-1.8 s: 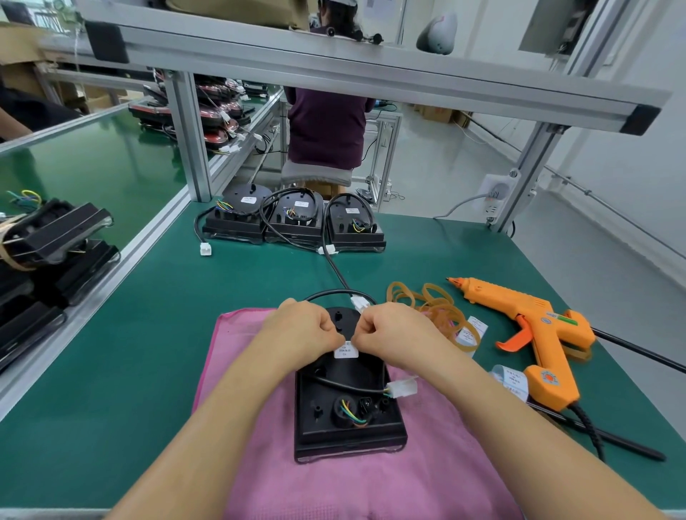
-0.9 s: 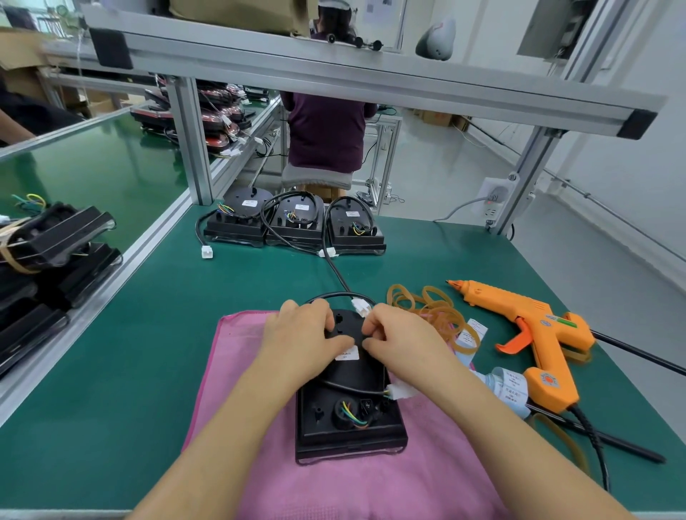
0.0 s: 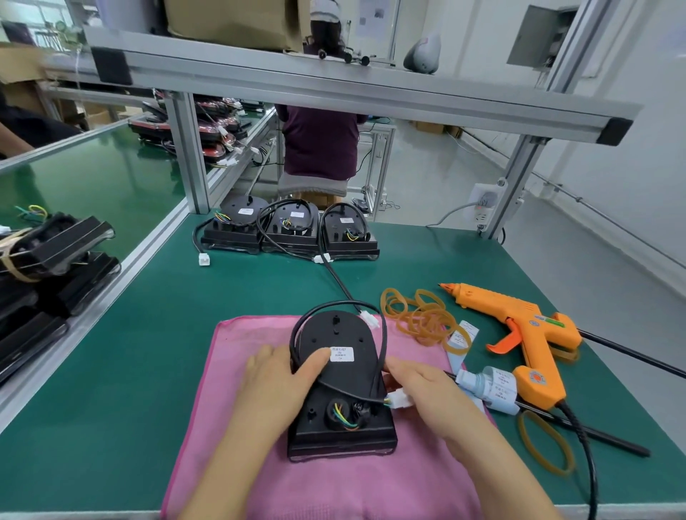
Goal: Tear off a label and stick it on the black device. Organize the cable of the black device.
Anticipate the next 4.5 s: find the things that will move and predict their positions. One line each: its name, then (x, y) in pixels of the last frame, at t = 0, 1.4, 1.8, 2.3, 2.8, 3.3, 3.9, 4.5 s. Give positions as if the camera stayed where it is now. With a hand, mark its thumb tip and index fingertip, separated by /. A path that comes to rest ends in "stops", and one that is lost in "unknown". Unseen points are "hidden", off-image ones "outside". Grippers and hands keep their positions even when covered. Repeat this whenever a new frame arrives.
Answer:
black device with cable: (341, 386) (355, 385) (365, 383) (357, 361) (367, 323) (371, 321) (366, 321) (361, 317)
small white label: (342, 354) (362, 352) (364, 350) (363, 331) (370, 299) (373, 296) (368, 295) (366, 291)
left hand: (325, 348)/(310, 363) (343, 273)/(343, 253) (358, 288)/(352, 298) (350, 268)/(335, 276) (301, 237)/(308, 251) (311, 273)/(312, 284) (343, 297)/(340, 323) (352, 306)/(356, 317)
right hand: (385, 356)/(365, 376) (385, 362)/(363, 351) (384, 348)/(359, 361) (377, 340)/(355, 337) (381, 308)/(375, 302) (383, 300)/(373, 302) (380, 298)/(370, 296) (374, 294)/(361, 293)

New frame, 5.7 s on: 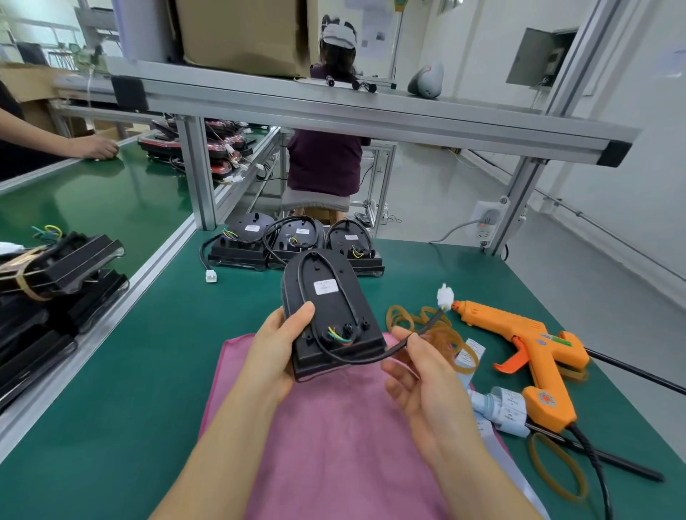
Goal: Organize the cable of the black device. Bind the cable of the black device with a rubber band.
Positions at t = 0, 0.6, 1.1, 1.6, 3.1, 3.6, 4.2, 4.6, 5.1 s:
black device with cable: (330, 311) (358, 344) (371, 359) (363, 383) (405, 392) (374, 397) (371, 420) (368, 411) (382, 385)
small white label: (326, 286) (362, 323) (377, 336) (364, 358) (409, 364) (370, 367) (365, 392) (361, 380) (381, 353)
tan rubber band: hidden hidden hidden hidden (403, 311) (378, 309) (367, 322) (362, 317) (357, 310)
left hand: (314, 308)/(318, 306) (343, 350)/(340, 325) (364, 367)/(355, 334) (397, 313)/(383, 303) (394, 314)/(393, 314) (376, 312)/(373, 315) (365, 313)/(360, 316) (383, 321)/(376, 323) (326, 335)/(318, 326)
right hand: (405, 337)/(388, 329) (395, 334)/(383, 308) (392, 345)/(379, 335) (376, 365)/(378, 351) (417, 368)/(407, 358) (383, 369)/(364, 335) (382, 402)/(358, 383) (374, 387)/(368, 378) (396, 364)/(390, 353)

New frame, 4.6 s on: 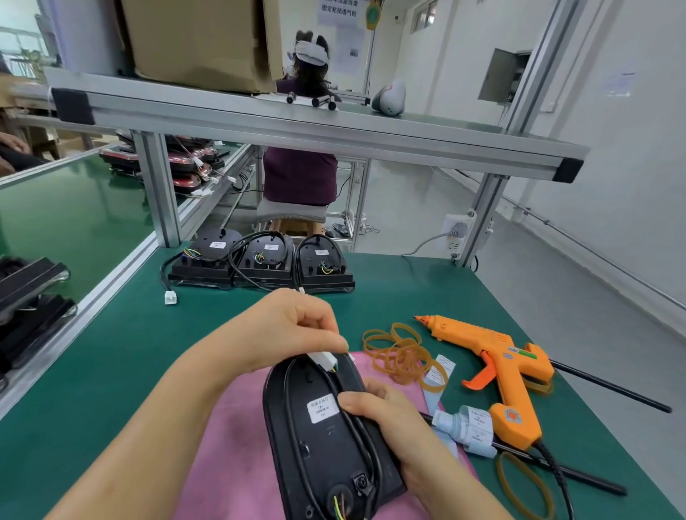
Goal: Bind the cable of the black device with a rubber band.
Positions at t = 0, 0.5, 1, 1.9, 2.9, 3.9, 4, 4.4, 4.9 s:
black device with cable: (330, 442) (344, 413) (335, 426) (332, 410) (330, 425) (327, 408) (337, 413) (346, 408) (352, 405)
small white label: (323, 409) (343, 378) (332, 386) (326, 380) (308, 389) (332, 388) (349, 390) (365, 384) (371, 377)
tan rubber band: (325, 340) (318, 333) (345, 345) (335, 370) (335, 369) (326, 381) (340, 385) (339, 372) (336, 362)
left hand: (343, 346)/(335, 349) (285, 361)/(276, 352) (332, 354)/(315, 373) (308, 384)/(301, 377) (293, 362)/(316, 369) (320, 360)/(305, 346) (340, 378)/(320, 343) (349, 380)/(320, 336) (289, 352)/(288, 365)
right hand: (335, 417)/(333, 404) (357, 390)/(354, 378) (337, 387)/(344, 369) (340, 378)/(354, 356) (353, 388)/(357, 377) (355, 389)/(350, 352) (349, 386)/(350, 353) (374, 364)/(355, 349) (374, 363)/(354, 357)

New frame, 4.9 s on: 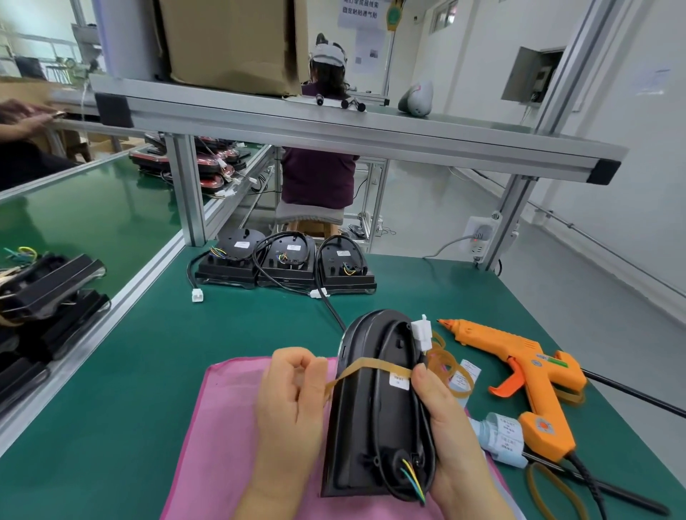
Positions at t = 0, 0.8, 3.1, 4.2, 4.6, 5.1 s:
black device with cable: (381, 407) (379, 397) (402, 439) (393, 434) (372, 444) (376, 441)
small white label: (400, 380) (397, 371) (413, 460) (406, 462) (392, 476) (387, 466)
tan rubber band: (368, 363) (370, 362) (409, 468) (418, 466) (412, 471) (397, 471)
tan rubber band: hidden hidden (409, 333) (396, 338) (368, 337) (382, 350)
left hand: (322, 353)/(320, 365) (314, 370)/(326, 359) (399, 331)/(399, 332) (387, 348)/(381, 354) (366, 332)/(356, 332) (370, 356)/(362, 352)
right hand: (404, 366)/(381, 359) (410, 364)/(398, 350) (427, 393)/(400, 391) (405, 398)/(382, 359) (391, 418)/(374, 396) (390, 401)/(376, 397)

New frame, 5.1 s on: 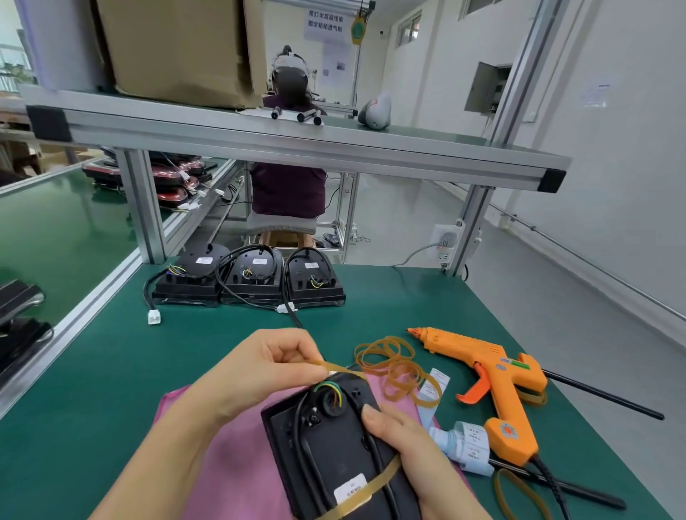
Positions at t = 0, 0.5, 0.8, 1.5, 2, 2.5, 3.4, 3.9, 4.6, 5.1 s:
black device with cable: (341, 463) (347, 448) (346, 454) (365, 448) (376, 434) (361, 449) (334, 453) (330, 443) (317, 428) (316, 432)
small white label: (352, 490) (353, 467) (351, 474) (367, 458) (382, 448) (364, 466) (319, 474) (317, 459) (309, 435) (311, 435)
tan rubber band: (362, 494) (353, 475) (353, 482) (362, 468) (377, 455) (363, 474) (338, 482) (334, 462) (324, 435) (326, 435)
tan rubber band: (341, 369) (321, 366) (332, 369) (370, 388) (364, 393) (360, 400) (336, 407) (329, 399) (318, 384) (316, 388)
left hand: (328, 376)/(321, 372) (285, 373)/(268, 381) (298, 358)/(279, 384) (361, 388)/(333, 410) (315, 428)/(310, 423) (316, 418)/(312, 416) (317, 416)/(311, 382) (316, 418)/(310, 383) (306, 428)/(308, 400) (306, 428)/(305, 402)
right hand: (354, 420)/(341, 415) (371, 407)/(360, 393) (354, 416)/(357, 399) (372, 395)/(356, 397) (394, 389)/(378, 389) (384, 404)/(372, 392) (386, 401)/(388, 399) (380, 411)/(378, 409) (356, 416)/(361, 390) (481, 378)/(515, 391)

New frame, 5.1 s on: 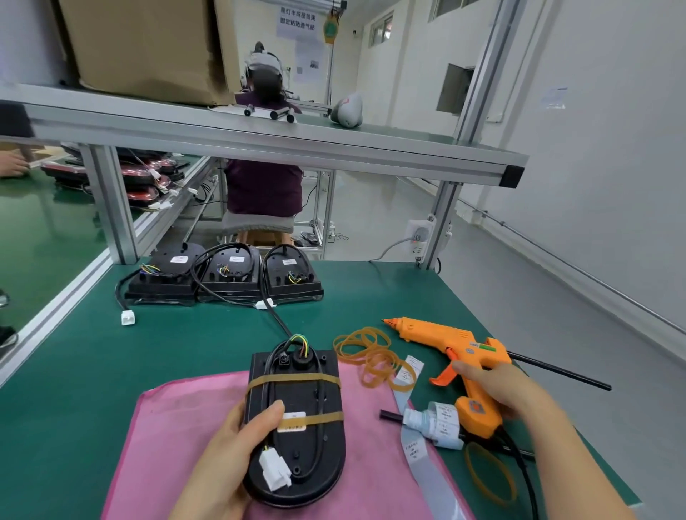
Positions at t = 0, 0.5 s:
right hand: (452, 361)/(483, 372) (460, 352)/(480, 343)

